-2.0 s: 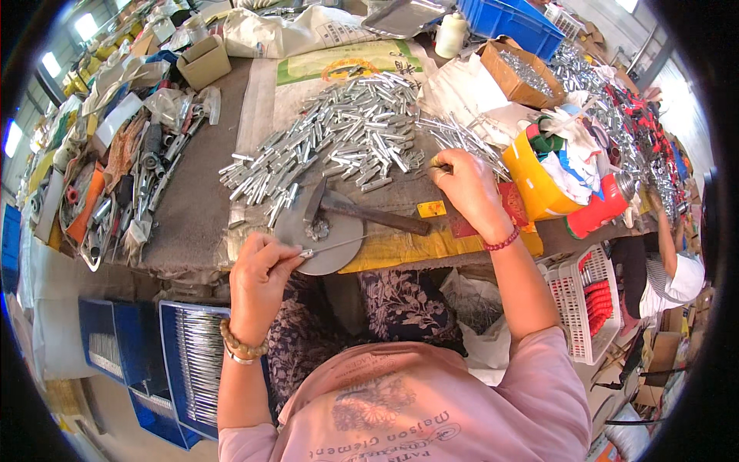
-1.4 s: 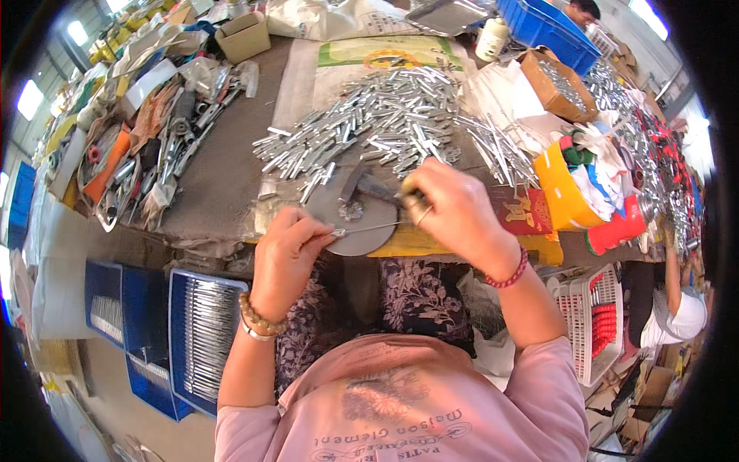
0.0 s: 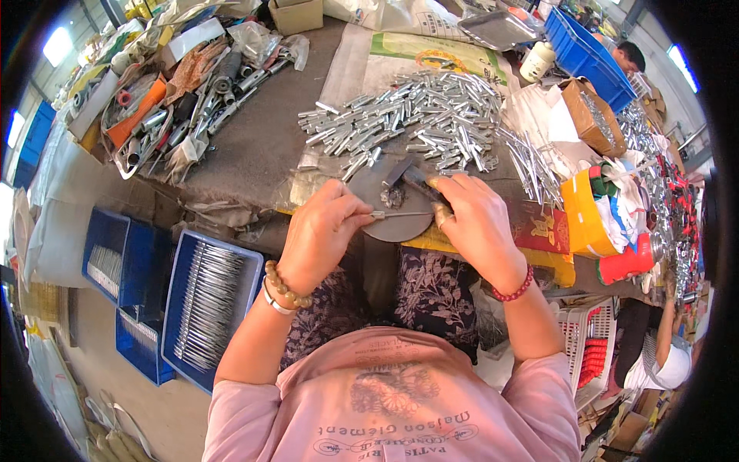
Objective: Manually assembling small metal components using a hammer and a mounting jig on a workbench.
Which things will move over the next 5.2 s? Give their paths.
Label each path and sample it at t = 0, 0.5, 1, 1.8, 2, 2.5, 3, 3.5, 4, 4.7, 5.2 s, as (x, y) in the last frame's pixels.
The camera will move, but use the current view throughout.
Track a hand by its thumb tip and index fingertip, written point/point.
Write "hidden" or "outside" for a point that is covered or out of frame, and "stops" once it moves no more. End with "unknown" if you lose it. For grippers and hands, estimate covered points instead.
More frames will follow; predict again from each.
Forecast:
hammer with dark handle: (425, 188) (413, 216) (421, 206) (427, 195) stops
metal socket with hinged rod: (390, 214) (382, 214) (387, 215) (375, 236) (359, 243) (205, 291) (192, 345) hidden hidden hidden hidden
left hand: (365, 220)/(363, 209) (363, 220)/(362, 210) (362, 220)/(362, 210) (359, 239)/(349, 203) (353, 250)/(335, 213) (211, 297)/(198, 289) (189, 340)/(181, 339) (144, 311)/(147, 309) (319, 185)/(321, 171) (327, 212)/(332, 191) (349, 222)/(358, 205)
right hand: (442, 206)/(435, 182) (437, 243)/(414, 212) (434, 229)/(418, 198) (386, 282)/(383, 269) (370, 292)/(365, 279) (376, 289)/(363, 273) (373, 287)/(362, 276) (378, 289)/(365, 279) (375, 304)/(361, 291) (528, 182)/(535, 167) (519, 189)/(519, 183)

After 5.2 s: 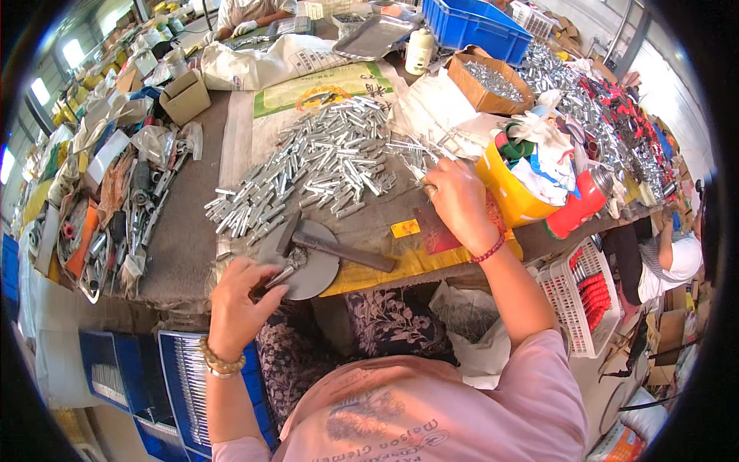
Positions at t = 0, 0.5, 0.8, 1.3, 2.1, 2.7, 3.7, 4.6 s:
thin metal rod: hidden (374, 224) (321, 274) (308, 272) (312, 274) (317, 271) (305, 276) hidden
right hand: (433, 189)/(430, 184) (374, 228)/(372, 219) (341, 271)/(335, 269) (335, 275)/(333, 275) (340, 252)/(336, 249) (392, 187)/(396, 181) (310, 269)/(302, 263) (309, 276)/(304, 272)

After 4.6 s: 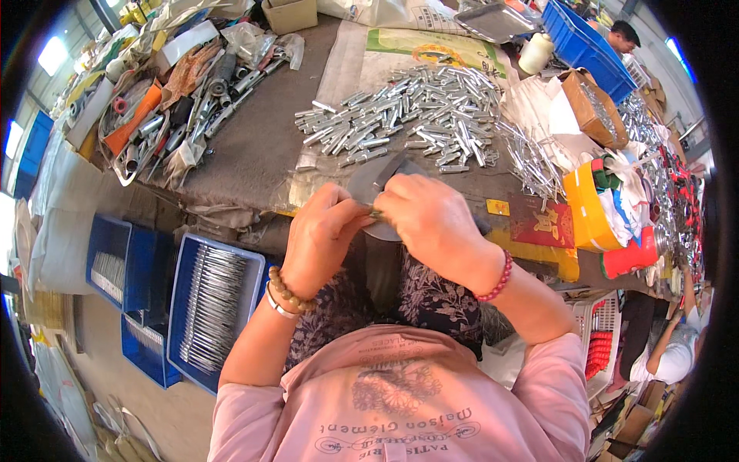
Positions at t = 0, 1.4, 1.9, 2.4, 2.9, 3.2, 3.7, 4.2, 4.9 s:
hammer with dark handle: (400, 169) (441, 209) (455, 213) (433, 201) (439, 197) stops
silver metal socket tube: (372, 214) (370, 214) (370, 215) (370, 217) (368, 221) (360, 228) (228, 257) (205, 260) hidden
thin metal rod: hidden (402, 212) (406, 210) (404, 214) (389, 251) (375, 264) hidden hidden hidden
left hand: (360, 223)/(361, 213) (358, 222)/(362, 207) (358, 222)/(361, 207) (360, 224)/(360, 212) (356, 233)/(357, 205) (356, 247)/(337, 209) (239, 262)/(226, 255) (211, 255)/(200, 256) (248, 195)/(248, 189)
right hand: (395, 219)/(392, 213) (452, 245)/(436, 208) (464, 246)/(456, 204) (443, 224)/(430, 191) (405, 269)/(405, 257) (383, 292)/(379, 279) (421, 253)/(412, 236) (422, 262)/(412, 245) (403, 264)/(388, 250)

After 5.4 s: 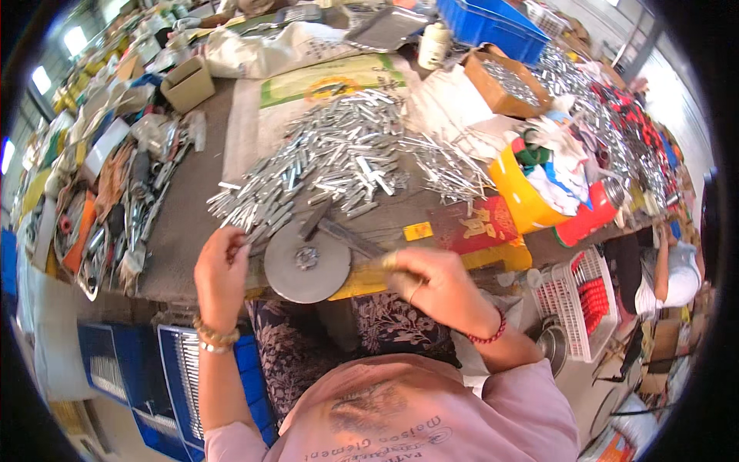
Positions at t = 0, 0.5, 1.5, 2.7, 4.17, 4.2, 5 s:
hammer with dark handle: (350, 238) (350, 238) (350, 238) (350, 238) (350, 238) (350, 238) (352, 256)
silver metal socket tube: (249, 239) (285, 277) (299, 276) (298, 278) (303, 276) stops
thin metal rod: hidden hidden (315, 273) (312, 274) hidden hidden (329, 268)
left hand: (245, 248)/(240, 232) (270, 292)/(274, 274) (293, 287)/(287, 273) (289, 287)/(287, 277) (294, 286)/(291, 278) stops
right hand: (394, 277)/(387, 259) (448, 200)/(449, 197) (338, 280)/(336, 276) (342, 276)/(337, 271) (317, 276)/(317, 272) (316, 277)/(316, 273) (381, 279)/(344, 255)

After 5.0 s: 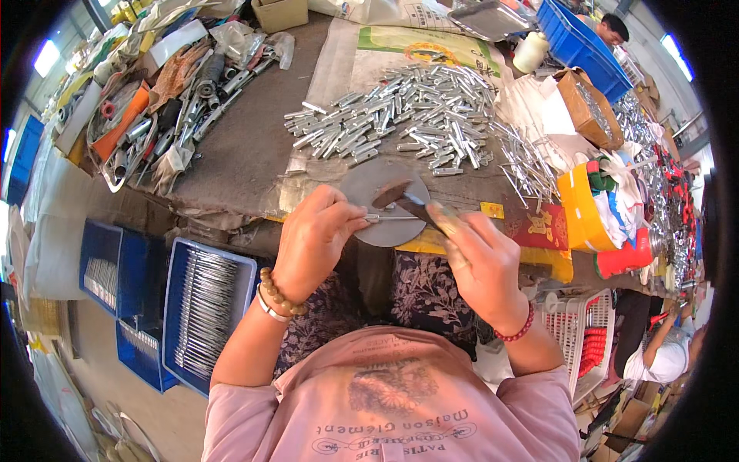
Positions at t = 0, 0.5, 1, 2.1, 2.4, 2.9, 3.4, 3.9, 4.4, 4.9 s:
hammer with dark handle: (432, 211) (417, 234) (416, 229) (418, 198) stops
silver metal socket tube: (369, 217) (365, 214) (367, 217) (356, 229) (304, 225) (197, 269) hidden hidden hidden hidden
thin metal rod: (398, 218) (409, 218) (406, 215) (373, 265) (332, 270) hidden hidden hidden hidden hidden
silver metal socket tube: hidden hidden hidden hidden hidden hidden hidden hidden (295, 150) (363, 223)
thin metal rod: hidden hidden hidden hidden hidden hidden hidden hidden (509, 181) (452, 210)
left hand: (359, 225)/(357, 212) (359, 225)/(358, 212) (356, 227)/(355, 214) (351, 244)/(333, 208) (312, 245)/(284, 211) (208, 266)/(194, 264) (188, 248)/(182, 251) (290, 157)/(289, 137) (297, 161)/(285, 124) (352, 229)/(355, 217)
right hand: (450, 243)/(431, 206) (442, 260)/(419, 228) (443, 255)/(421, 227) (377, 295)/(380, 278) (399, 271)/(391, 241) (416, 250)/(409, 228) (413, 256)/(405, 240) (400, 274)/(389, 253) (515, 195)/(517, 174) (447, 222)/(452, 202)

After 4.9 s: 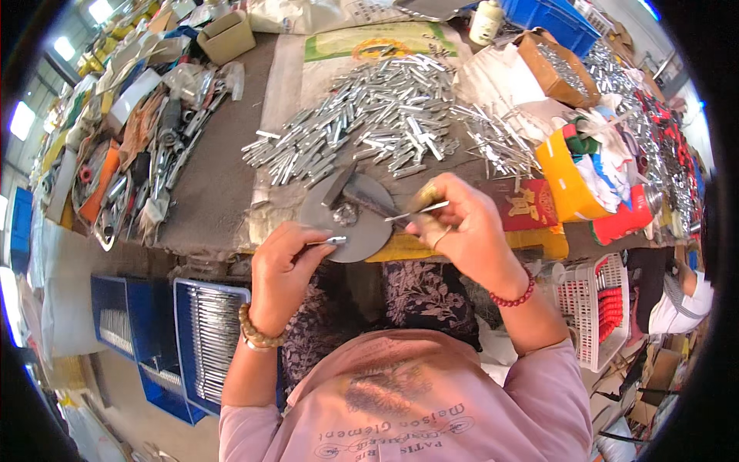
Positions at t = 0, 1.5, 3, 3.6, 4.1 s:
hammer with dark handle: (375, 204) (375, 204) (375, 204) (375, 204) (382, 228)
thin metal rod: (417, 211) (351, 237) hidden hidden (359, 235)
right hand: (415, 224)/(415, 204) (381, 232)/(377, 228) (355, 233)/(349, 230) (353, 242)/(344, 229) (408, 247)/(381, 213)

